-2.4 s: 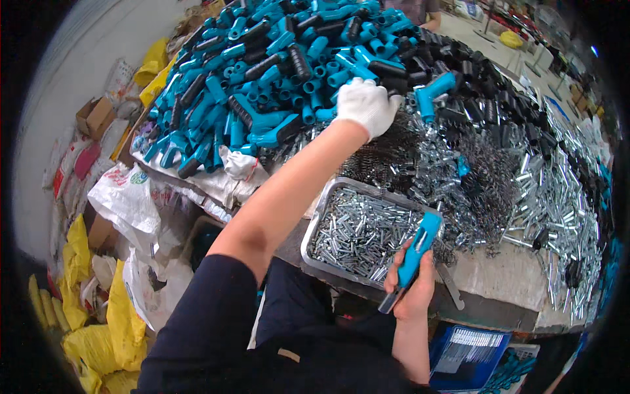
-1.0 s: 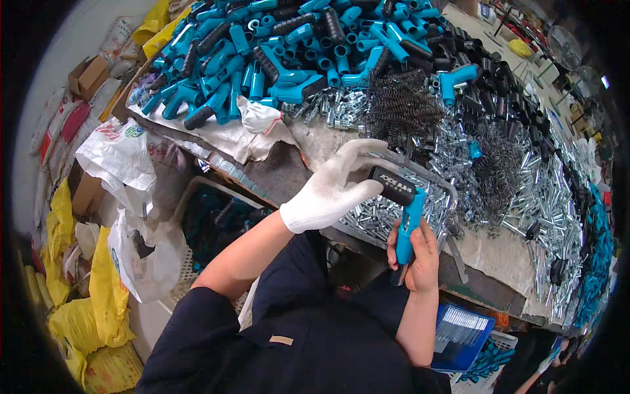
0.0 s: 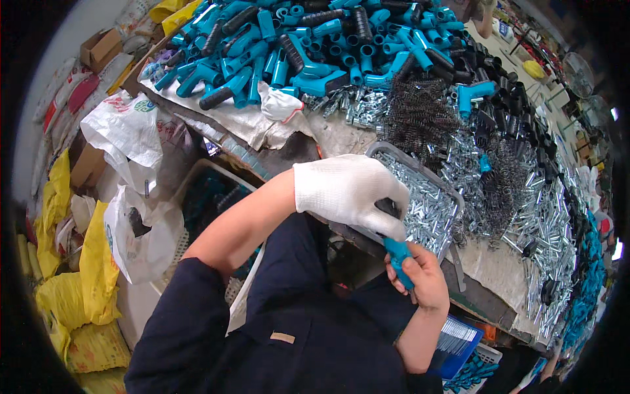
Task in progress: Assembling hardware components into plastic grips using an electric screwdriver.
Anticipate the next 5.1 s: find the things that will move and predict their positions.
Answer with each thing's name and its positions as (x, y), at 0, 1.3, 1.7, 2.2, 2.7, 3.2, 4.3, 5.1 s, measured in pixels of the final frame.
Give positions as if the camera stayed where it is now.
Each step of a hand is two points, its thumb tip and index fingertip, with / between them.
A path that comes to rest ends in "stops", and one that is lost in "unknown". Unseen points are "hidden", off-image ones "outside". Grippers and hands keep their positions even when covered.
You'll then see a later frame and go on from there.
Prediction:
teal tool body with metal tip: (400, 260) (436, 250) (420, 252) (456, 257) (452, 254) (428, 263) (419, 299) (442, 288)
black plastic sleeve: (388, 208) (447, 221) (428, 226) (474, 232) (468, 227) (443, 232) (431, 275) (458, 263)
teal and black pistol grip: (472, 94) (472, 94) (472, 94) (489, 86) (509, 134) (485, 132) (449, 207) (477, 205)
left hand: (396, 234)/(394, 213) (433, 145)/(432, 139) (451, 198)/(457, 200) (500, 115)/(488, 105) (506, 138)/(506, 106) (481, 146)/(477, 98) (464, 155)/(465, 172) (476, 173)/(476, 183)
right hand: (406, 257)/(390, 258) (461, 222)/(436, 217) (431, 230)/(420, 228) (482, 238)/(460, 226) (474, 233)/(454, 224) (442, 240)/(431, 239) (440, 259)/(399, 264) (462, 263)/(421, 265)

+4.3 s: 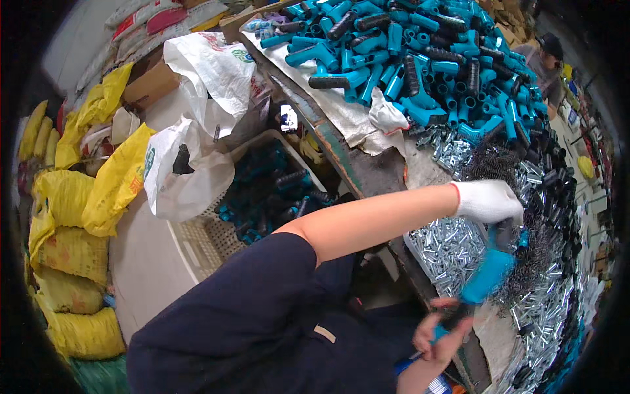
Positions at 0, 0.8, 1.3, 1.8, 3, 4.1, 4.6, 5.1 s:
teal tool body with metal tip: (439, 333) (459, 330) (445, 329) (452, 296) (475, 322) (472, 321) (475, 323) (466, 329)
black plastic sleeve: (457, 315) (481, 312) (464, 315) (468, 291) (485, 342) (484, 342) (486, 343) (493, 342)
teal and black pistol grip: (495, 262) (516, 267) (508, 255) (519, 231) (498, 375) (499, 371) (502, 371) (528, 362)
left hand: (526, 224)/(519, 238) (529, 241)/(523, 250) (501, 305)/(502, 301) (533, 272)/(518, 272) (449, 284)/(442, 275) (452, 281)/(461, 269) (466, 279)/(476, 267) (421, 329)/(427, 319)
right hand: (469, 303)/(434, 297) (484, 314)/(450, 304) (481, 333)/(443, 311) (438, 284)/(444, 283) (466, 311)/(472, 297) (465, 308)/(466, 296) (464, 308)/(465, 297) (453, 319)/(454, 309)

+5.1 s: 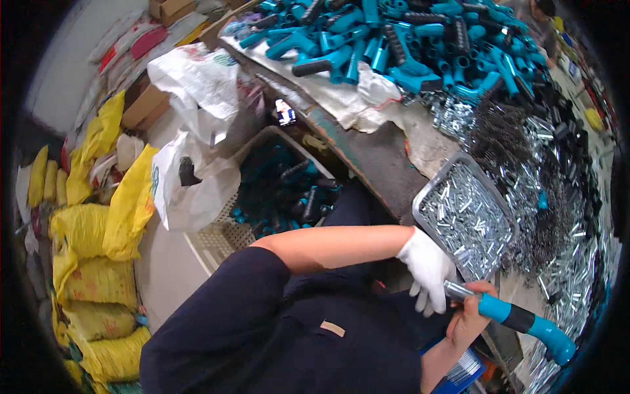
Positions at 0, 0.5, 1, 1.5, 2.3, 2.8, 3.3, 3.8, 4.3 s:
teal tool body with metal tip: (490, 307) (465, 321) (409, 271) (397, 266) hidden hidden hidden hidden hidden
black plastic sleeve: (519, 319) (494, 339) (417, 281) (403, 271) hidden hidden hidden hidden hidden
teal and black pistol grip: (555, 341) (525, 362) (429, 299) (410, 281) (407, 275) (383, 265) (387, 272) (392, 280) (396, 289)
left hand: (441, 311)/(449, 299) (424, 311)/(430, 307) (409, 245)/(415, 238) (392, 233)/(399, 226) (392, 228)/(399, 221) (384, 238)/(391, 227) (391, 303)/(397, 288) (390, 303)/(393, 291) (391, 300)/(391, 289)
right hand: (475, 297)/(476, 286) (443, 319)/(458, 303) (422, 299)/(426, 299) (402, 282)/(413, 278) (399, 279)/(415, 273) (382, 272)/(385, 277) (385, 269)/(387, 265) (389, 272)/(381, 269) (413, 278)/(398, 274)

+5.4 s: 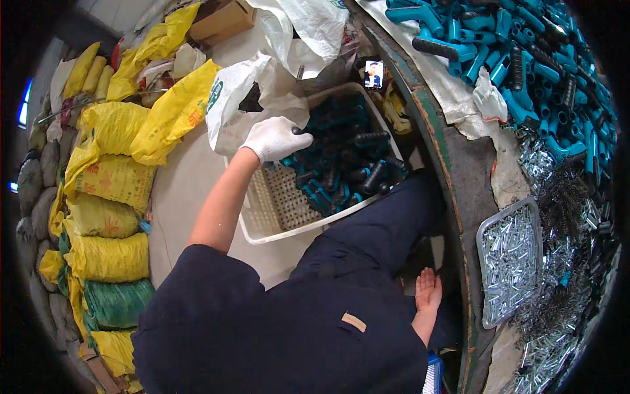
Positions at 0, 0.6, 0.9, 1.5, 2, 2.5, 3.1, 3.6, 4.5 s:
teal and black pistol grip: (298, 135) (370, 111) (364, 100) hidden hidden hidden hidden hidden hidden
left hand: (308, 139)/(289, 142) (360, 107)/(369, 105) (350, 116)/(356, 121) (494, 224)/(504, 225) (489, 224)/(499, 221) (483, 225)/(492, 221) (481, 225)/(491, 223) (485, 225)/(492, 224) (487, 234)/(494, 234)
right hand: (439, 277)/(430, 269) (438, 279)/(430, 272) (439, 277)/(431, 269) (528, 351)/(532, 345) (546, 334)/(546, 344) (531, 389)/(529, 391) (532, 364)/(527, 366) (546, 360)/(539, 365) (559, 350)/(555, 355)

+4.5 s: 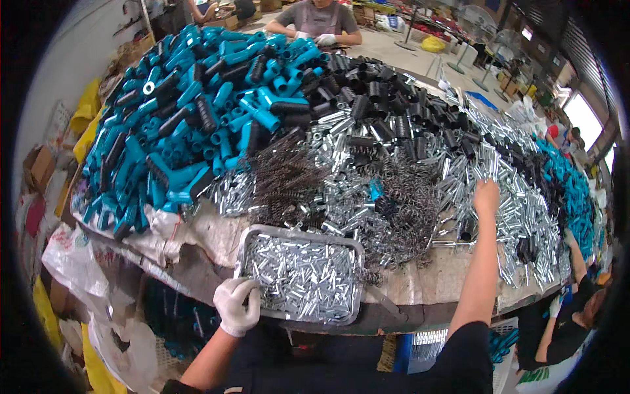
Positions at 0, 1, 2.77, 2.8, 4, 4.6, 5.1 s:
silver metal tube: hidden (291, 316) (278, 284) (277, 284) (340, 349) (340, 351) (290, 315)
left hand: (253, 290)/(255, 285) (294, 327)/(290, 311) (278, 294)/(273, 287) (278, 295)/(273, 288) (320, 345)/(317, 342) (321, 346)/(319, 342) (300, 305)/(299, 309)
right hand: (480, 180)/(485, 183) (301, 316)/(318, 301) (383, 198)/(383, 189) (380, 206)/(379, 196) (351, 348)/(347, 351) (346, 358)/(346, 344) (411, 345)/(404, 350)

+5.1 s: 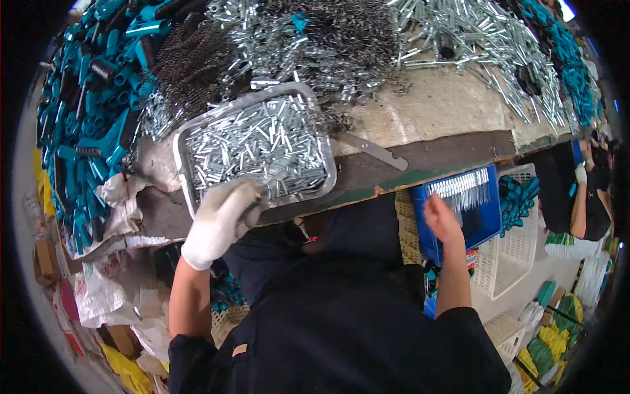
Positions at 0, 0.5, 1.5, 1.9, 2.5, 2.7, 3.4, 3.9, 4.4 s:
silver metal tube: (251, 210) (234, 160) (312, 191) (267, 191) (252, 204) (248, 202) (253, 192) (260, 179) (252, 164)
thin metal blade: hidden hidden (409, 188) (307, 174) (314, 155) (303, 156) (271, 172) (274, 163) (261, 149)
left hand: (255, 192)/(262, 198) (221, 177)/(225, 172) (324, 213)/(317, 205) (276, 212)/(270, 210) (240, 218)/(247, 212) (244, 219)/(242, 206) (240, 210)/(243, 200) (240, 201)/(250, 196) (243, 182)/(252, 177)
right hand: (429, 203)/(423, 210) (466, 192)/(471, 192) (430, 181)/(420, 173) (319, 164)/(307, 162) (329, 135)/(320, 137) (315, 137)/(307, 139) (290, 153)/(275, 150) (295, 142)/(276, 140) (162, 53)/(162, 20)

